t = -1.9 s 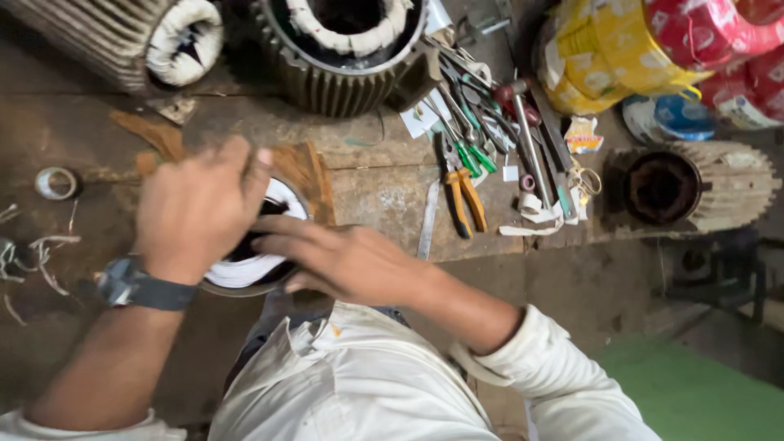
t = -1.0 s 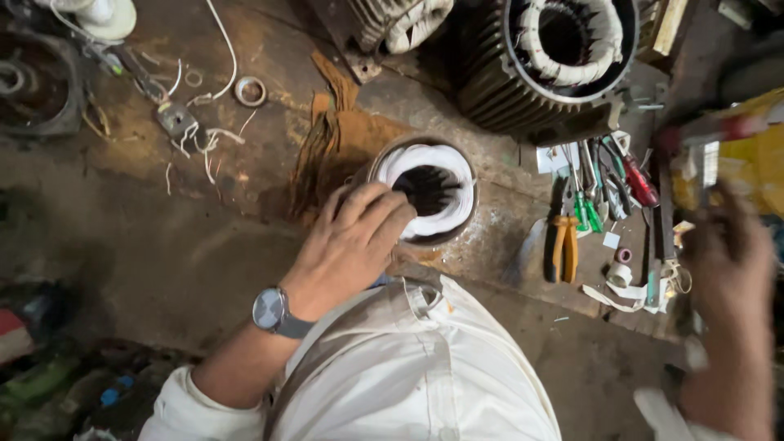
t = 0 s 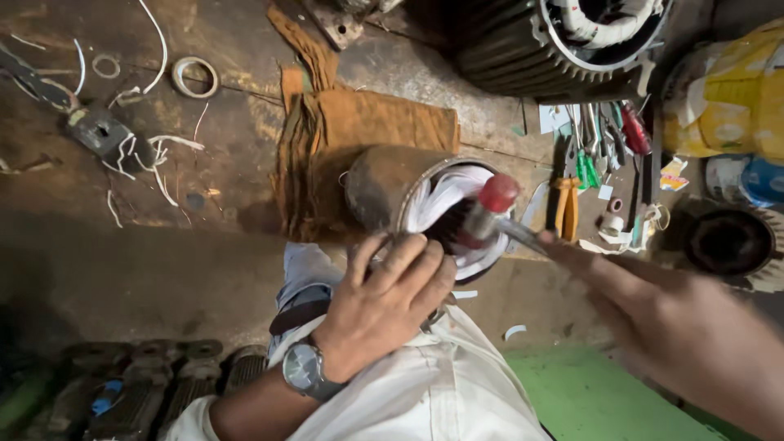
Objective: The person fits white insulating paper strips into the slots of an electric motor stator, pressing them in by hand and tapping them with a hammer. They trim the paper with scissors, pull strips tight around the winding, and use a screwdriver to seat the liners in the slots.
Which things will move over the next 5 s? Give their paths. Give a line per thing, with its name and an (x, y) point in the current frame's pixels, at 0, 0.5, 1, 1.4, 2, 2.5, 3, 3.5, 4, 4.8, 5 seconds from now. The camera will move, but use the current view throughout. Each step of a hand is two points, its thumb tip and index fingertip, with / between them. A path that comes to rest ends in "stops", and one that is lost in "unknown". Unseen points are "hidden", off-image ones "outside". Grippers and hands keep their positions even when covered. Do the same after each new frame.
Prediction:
small cylindrical stator with white windings: (431, 211) (432, 207) (435, 209) (434, 208) (429, 214) (434, 208) (439, 204) (437, 209) (437, 207) (447, 211) (465, 219)
red-tipped mallet with metal handle: (521, 234) (606, 217) (529, 230) (575, 225) (511, 257) (491, 278) (641, 267) (488, 275) (509, 257) (614, 256) (591, 263)
left hand: (431, 286)/(447, 261) (445, 289)/(448, 259) (431, 285)/(441, 258) (442, 292)/(435, 254) (424, 297)/(422, 271) (435, 299)/(425, 258) (441, 288)/(431, 254) (445, 292)/(413, 251) (447, 287)/(428, 250) (445, 273)/(432, 237) (455, 218)/(427, 161)
right hand: (617, 313)/(591, 274) (586, 271)/(597, 184) (593, 294)/(552, 243) (608, 309)/(601, 292) (558, 331)/(548, 289) (558, 340)/(554, 299) (597, 353)/(585, 305) (553, 362)/(537, 317) (582, 334)/(559, 291) (616, 302)/(628, 270) (592, 267)/(592, 245)

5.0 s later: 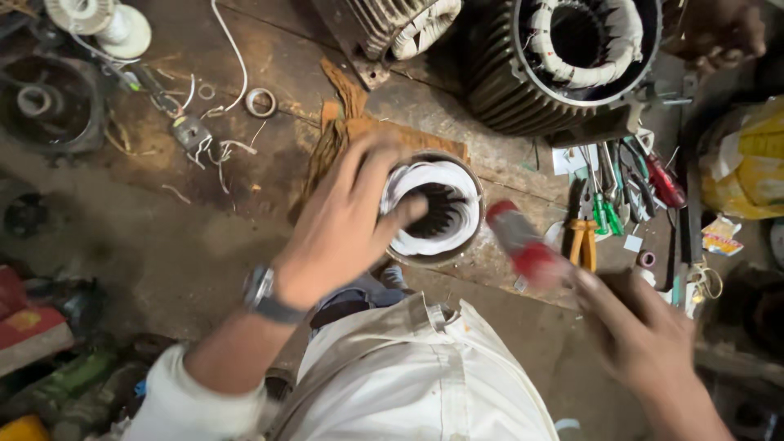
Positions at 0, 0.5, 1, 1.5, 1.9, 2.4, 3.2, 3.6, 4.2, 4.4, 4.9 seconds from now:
small cylindrical stator with white windings: (429, 207) (426, 207) (423, 205) (426, 207) (423, 202) (426, 204) (426, 225) (420, 221) (414, 213) (421, 215) (445, 214)
red-tipped mallet with metal handle: (564, 276) (493, 224) (497, 203) (522, 289) (483, 194) (493, 242) (513, 205) (491, 238) (539, 315) (573, 385) (495, 303)
left hand: (417, 203)/(402, 156) (413, 171)/(411, 141) (413, 159)/(412, 139) (413, 158)/(413, 139) (406, 152)/(410, 134) (407, 155)/(413, 135) (408, 208)/(405, 157) (407, 206)/(404, 160) (411, 247)/(397, 163) (396, 275)/(409, 237) (426, 282)/(434, 237)
right hand: (591, 302)/(584, 273) (553, 228)/(516, 226) (536, 221)/(516, 232) (534, 220)/(525, 244) (537, 201)/(499, 209) (520, 218)/(503, 225) (561, 262)/(551, 226) (522, 289)/(514, 252) (554, 371)/(564, 345) (554, 392)/(570, 379) (500, 371)/(510, 337)

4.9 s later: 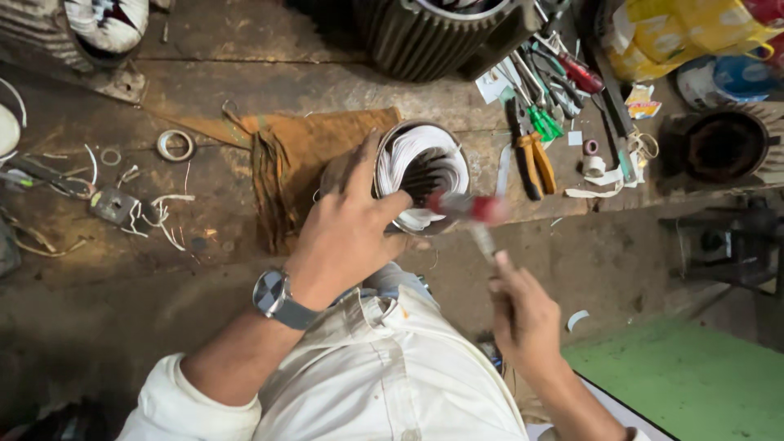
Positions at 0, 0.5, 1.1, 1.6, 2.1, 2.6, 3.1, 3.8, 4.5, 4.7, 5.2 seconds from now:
small cylindrical stator with white windings: (408, 179) (387, 187) (393, 180) (372, 174) stops
red-tipped mallet with metal handle: (484, 240) (496, 243) (530, 187) (463, 169) (470, 171) stops
long green-handled screwdriver: (529, 98) (529, 98) (529, 98) (529, 98) (529, 98) (658, 97) (593, 140) (528, 197) (506, 304) (526, 246) (476, 246)
left hand: (416, 249)/(405, 205) (380, 252)/(376, 215) (394, 245)/(383, 208) (396, 225)/(355, 216) (435, 192)/(386, 110) (321, 59)/outside (384, 201)/(367, 138) (386, 227)/(371, 171) (389, 211)/(362, 175) (383, 197)/(368, 163) (364, 159)/(381, 125)
right hand: (511, 298)/(508, 264) (525, 280)/(520, 257) (534, 226)/(542, 196) (480, 196)/(469, 162) (541, 122)/(546, 114) (632, 118)/(656, 105) (653, 123)/(618, 112) (646, 222)/(631, 247) (599, 354)/(541, 346) (577, 276)/(536, 264) (489, 254)/(472, 251)

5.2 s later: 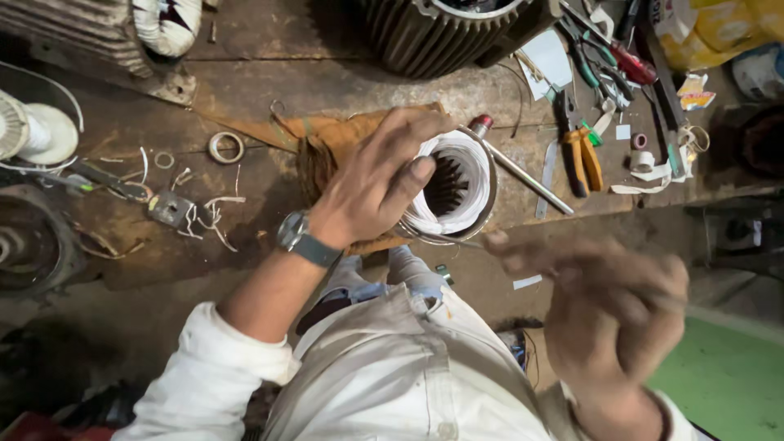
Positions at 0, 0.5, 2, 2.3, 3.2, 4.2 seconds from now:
small cylindrical stator with white windings: (439, 184) (439, 185) (440, 187) (441, 186) (438, 200) (438, 213)
long green-handled screwdriver: (606, 279) (533, 83) (695, 96) (690, 84) (631, 145) (622, 280)
left hand: (434, 168)/(447, 130) (427, 144)/(434, 118) (454, 202)/(412, 129) (451, 201)/(414, 136) (416, 206)/(421, 153) (427, 186)/(427, 159)
right hand: (588, 275)/(563, 269) (504, 100)/(489, 114) (764, 98)/(712, 88) (773, 69)/(699, 62) (583, 133)/(570, 130) (596, 228)/(567, 229)

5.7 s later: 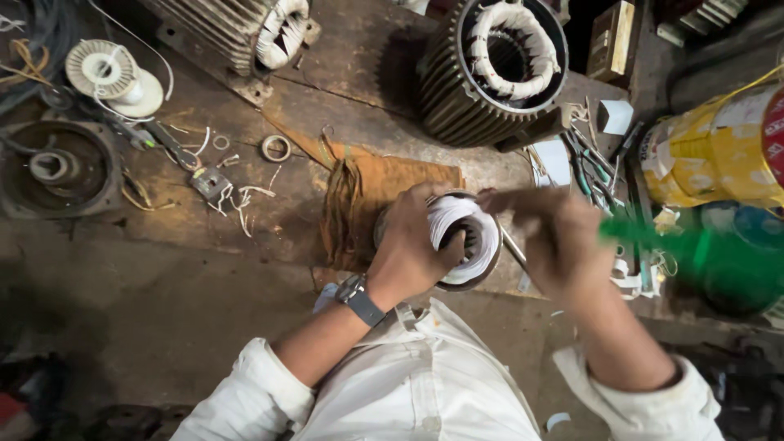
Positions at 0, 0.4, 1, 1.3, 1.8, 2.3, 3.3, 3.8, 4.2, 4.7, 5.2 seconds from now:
small cylindrical stator with white windings: (447, 240) (452, 232) (460, 216) (456, 216) (469, 190) (458, 185) (458, 208) stops
long green-handled screwdriver: (588, 228) (547, 218) (514, 209) (535, 227) stops
thin white strip: hidden hidden hidden hidden hidden hidden hidden hidden (275, 158) (379, 324) (469, 310)
left hand: (458, 237)/(436, 186) (460, 224)/(446, 174) (477, 213)/(469, 163) (450, 283)/(452, 219) (466, 243)/(460, 181) (461, 232)/(462, 200) (416, 258)/(429, 229) (172, 62)/(148, 41) (271, 199)/(262, 175) (307, 317)/(338, 302) (380, 294)/(408, 281)
right hand: (538, 194)/(513, 198) (672, 227)/(666, 218) (524, 212)/(526, 200) (585, 208)/(611, 174) (466, 167)/(517, 94) (495, 227)/(484, 191) (486, 256)/(493, 216) (495, 303)/(496, 280) (467, 300)/(469, 280) (435, 346)/(433, 319) (517, 337)/(540, 330)

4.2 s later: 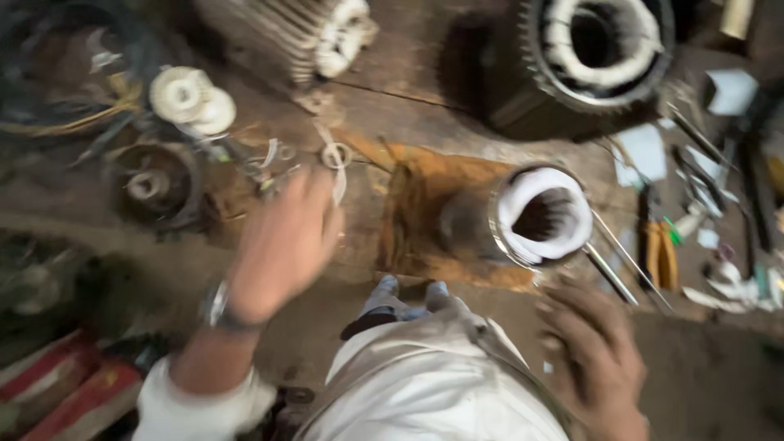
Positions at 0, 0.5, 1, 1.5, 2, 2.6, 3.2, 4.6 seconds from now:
thin white strip: (337, 172) (445, 343) (543, 332) (574, 319) (577, 317) (636, 279) (588, 331) (570, 286)
left hand: (334, 213)/(325, 189) (371, 329)/(401, 315) (445, 311)/(475, 299) (512, 317)/(528, 306) (501, 339)/(507, 335) (566, 315)/(556, 309) (572, 334)/(560, 327) (387, 347)/(381, 304)
right hand: (541, 322)/(545, 301) (507, 375)/(505, 347) (601, 363)/(629, 358) (628, 333)/(635, 328) (644, 309)/(657, 300) (708, 287)/(718, 275) (604, 332)/(625, 321) (618, 330)/(633, 323)

